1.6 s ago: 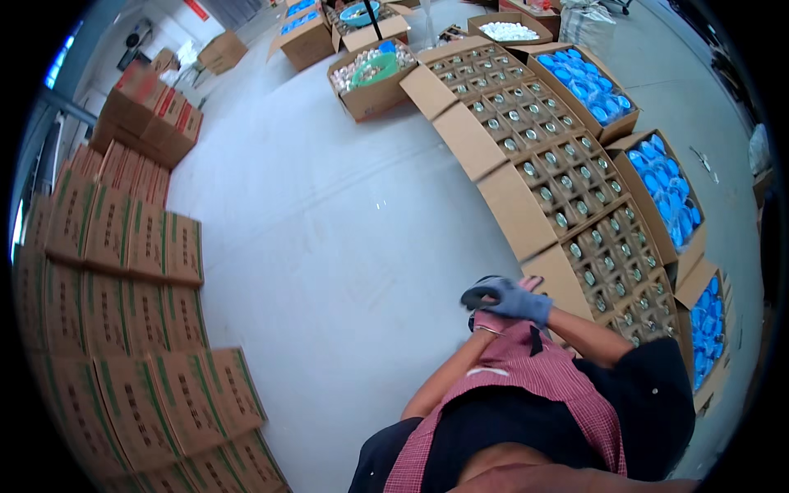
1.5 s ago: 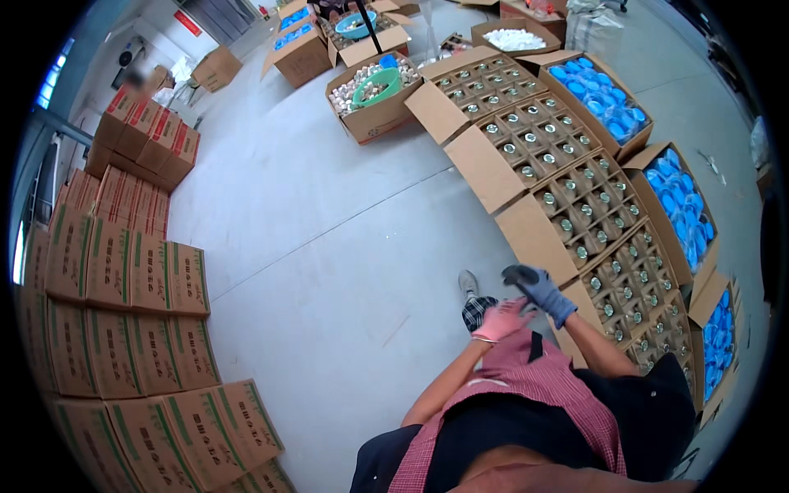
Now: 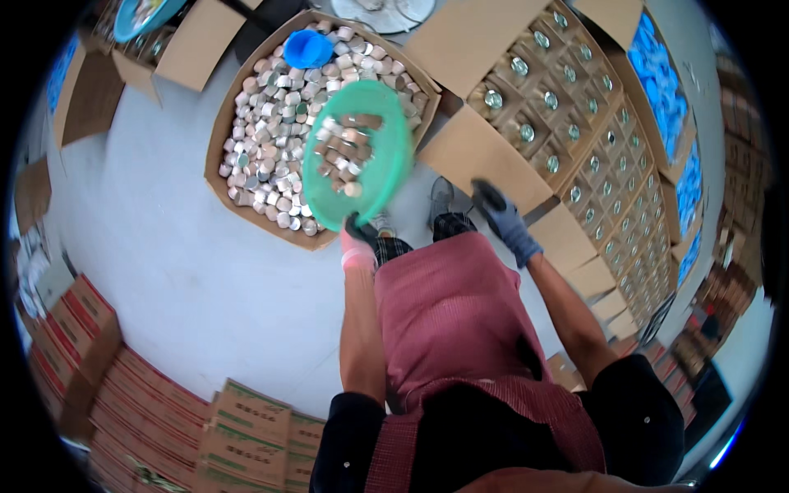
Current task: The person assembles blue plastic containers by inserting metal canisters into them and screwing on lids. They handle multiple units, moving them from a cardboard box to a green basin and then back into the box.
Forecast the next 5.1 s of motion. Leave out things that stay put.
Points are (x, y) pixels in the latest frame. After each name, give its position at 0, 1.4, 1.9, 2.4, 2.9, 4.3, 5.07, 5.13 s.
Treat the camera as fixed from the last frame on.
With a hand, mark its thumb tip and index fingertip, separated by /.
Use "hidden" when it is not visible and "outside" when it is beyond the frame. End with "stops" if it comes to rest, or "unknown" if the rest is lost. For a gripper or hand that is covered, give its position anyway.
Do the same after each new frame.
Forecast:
green plastic basin: (357, 157) (560, 221) (266, 205) (292, 140) (270, 134) (245, 160) (262, 155) (259, 165)
blue plastic lid: (308, 49) (308, 49) (308, 49) (304, 50) (323, 38) (348, 19) stops
left hand: (352, 213)/(356, 216) (460, 223)/(463, 223) (241, 227)/(249, 226) (283, 193)/(289, 194) (282, 199)/(288, 201) (272, 222)/(273, 217) (304, 193)/(302, 188) (295, 209)/(293, 204)
right hand: (480, 200)/(481, 183) (557, 263)/(553, 258) (352, 221)/(354, 214) (320, 66)/(313, 55) (335, 47)/(341, 44) (368, 80)/(376, 70) (339, 150)/(350, 122) (327, 179)/(330, 149)

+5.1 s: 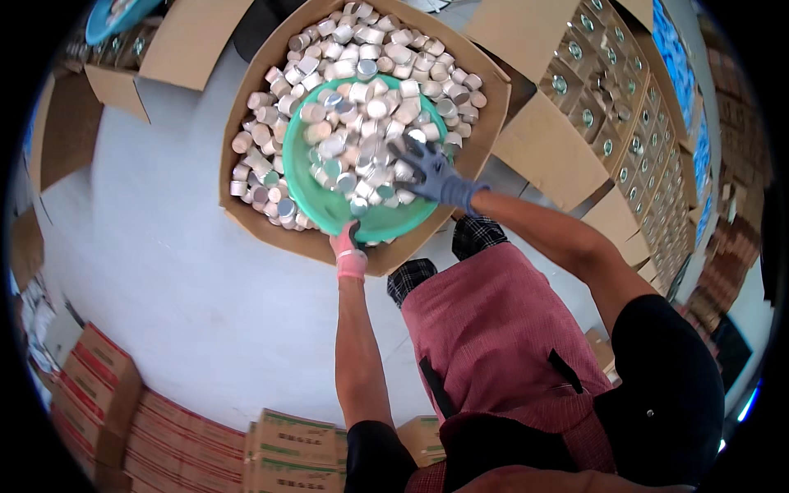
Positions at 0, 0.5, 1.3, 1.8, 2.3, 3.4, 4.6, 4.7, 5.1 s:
green plastic basin: (365, 158) (536, 218) (668, 263) (670, 272) (671, 286) (668, 298) (663, 315) stops
left hand: (353, 218)/(348, 212) (400, 256)/(402, 246) (624, 234)/(620, 231) (642, 257)/(639, 250) (650, 278)/(648, 273) (664, 290)/(661, 287) (612, 348)/(613, 346) (597, 368)/(597, 367) (595, 372)/(598, 367)
right hand: (403, 178)/(402, 141) (564, 220)/(575, 203) (655, 250)/(652, 245) (657, 267)/(655, 263) (662, 285)/(661, 281) (654, 302)/(653, 301) (584, 371)/(582, 373) (583, 373)/(583, 375) (591, 371)/(591, 371)

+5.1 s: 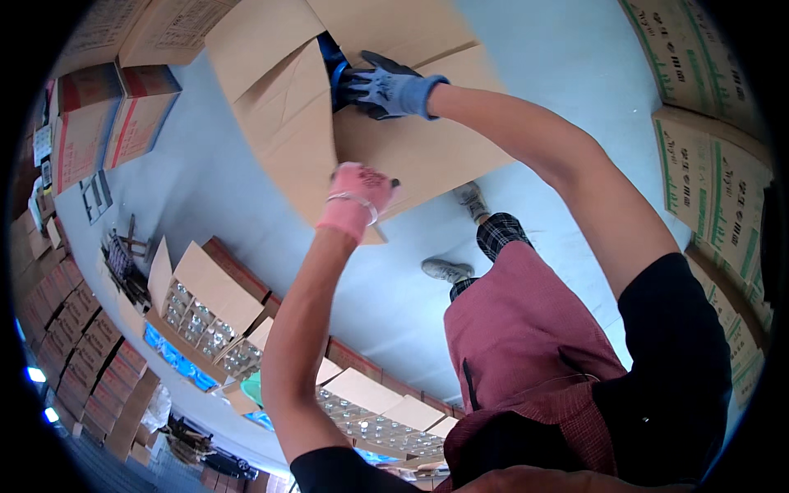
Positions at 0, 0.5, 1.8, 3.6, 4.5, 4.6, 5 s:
cardboard box of blue lids: (357, 105) (376, 122) (509, 377) (529, 394) (502, 464) (500, 457) (494, 438)
left hand: (396, 188)/(369, 194) (260, 242)/(239, 237) (631, 365)/(637, 352) (574, 370)/(579, 363) (535, 444)/(536, 441) (534, 426)/(535, 430) (532, 422)/(530, 429)
right hand: (372, 103)/(359, 86) (539, 14)/outside (477, 386)/(448, 378) (448, 412)/(444, 410) (483, 456)/(479, 462) (467, 468)/(461, 469) (481, 403)/(463, 405)

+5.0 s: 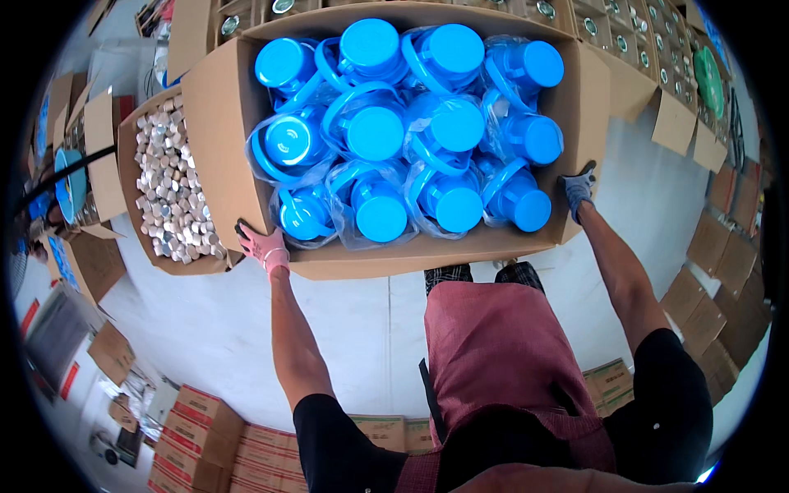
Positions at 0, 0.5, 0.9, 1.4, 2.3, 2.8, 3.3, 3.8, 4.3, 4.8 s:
cardboard box of blue lids: (407, 138) (402, 139) (385, 140) (380, 170) stops
left hand: (278, 229)/(240, 223) (290, 244)/(273, 250) (256, 248)/(250, 250) (543, 287)/(530, 274) (717, 286)/(716, 274) (718, 276)/(715, 273) (722, 321)/(722, 318) (716, 328)/(716, 326) (736, 318)/(739, 319) (734, 324)/(734, 321)
right hand: (559, 175)/(593, 166) (556, 172)/(559, 160) (521, 166)/(524, 157) (574, 302)/(562, 294) (615, 358)/(615, 356) (699, 329)/(697, 327) (715, 327)/(715, 328) (717, 346)/(714, 349) (707, 366)/(707, 369) (707, 361)/(705, 361)

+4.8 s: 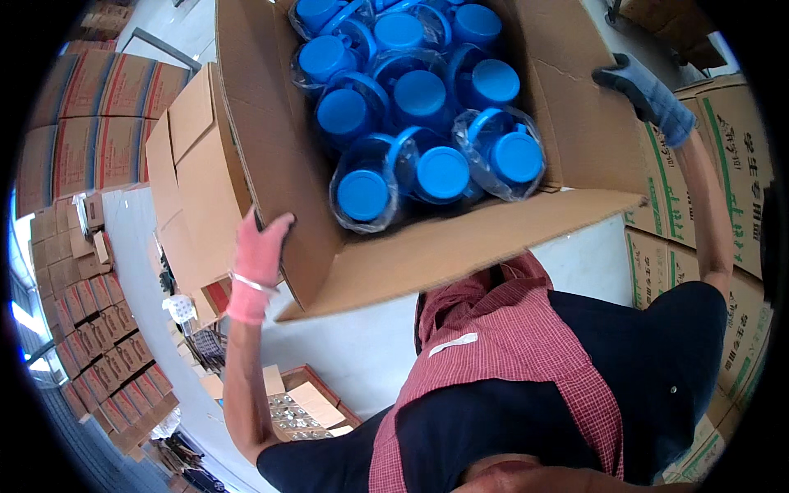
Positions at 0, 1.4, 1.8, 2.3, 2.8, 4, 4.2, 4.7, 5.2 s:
cardboard box of blue lids: (419, 123) (476, 146) (465, 139) (448, 248) (433, 467) (435, 464) (432, 482) (433, 473) outside
left hand: (288, 216)/(283, 203) (463, 270)/(458, 266) (428, 255)/(421, 255) (470, 367)/(467, 361) (505, 466)/(504, 462) (476, 461)/(477, 457) outside (473, 477)/(473, 475) (468, 489)/(468, 487)
right hand: (594, 74)/(592, 68) (553, 79)/(552, 65) (559, 100)/(557, 98) (534, 175)/(526, 154) (365, 482)/(350, 481) (396, 470)/(392, 469) (375, 472)/(372, 471) (395, 452)/(394, 447) (415, 464)/(410, 455)

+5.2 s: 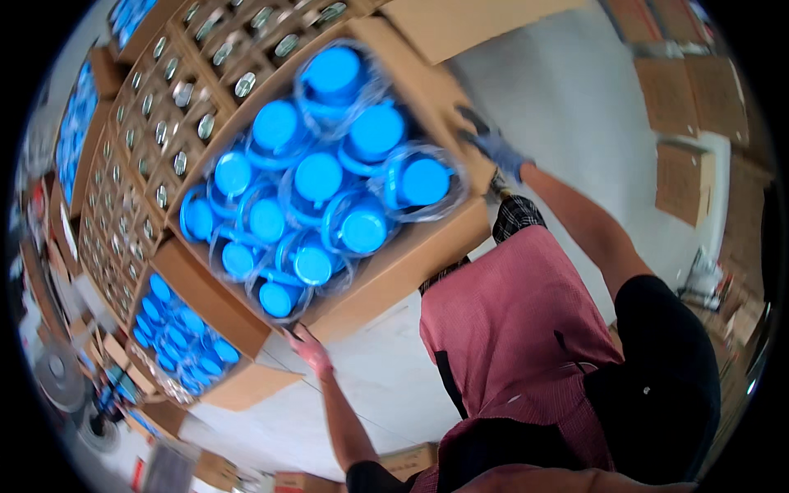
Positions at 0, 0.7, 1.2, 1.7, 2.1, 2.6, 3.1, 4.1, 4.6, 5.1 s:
cardboard box of blue lids: (323, 185) (357, 170) stops
cardboard box of blue lids: hidden (684, 178) (684, 178) (684, 178) (684, 178) (684, 178) (690, 179) (693, 183) (680, 201) (656, 207)
left hand: (298, 325)/(286, 321) (554, 260)/(544, 250) (639, 179)/(624, 177) (705, 156)/(698, 150) (702, 183)/(697, 176) (697, 175)/(695, 172) (701, 185)/(699, 182) (712, 160)/(709, 154) (696, 188)/(691, 182) (649, 297)/(642, 297)
right hand: (461, 133)/(461, 116) (609, 284)/(603, 283) (638, 259)/(632, 257) (683, 216)/(678, 218) (696, 197)/(695, 190) (701, 195)/(701, 194) (711, 205)/(710, 208) (704, 231)/(700, 233) (688, 262)/(684, 264) (687, 261)/(683, 256)

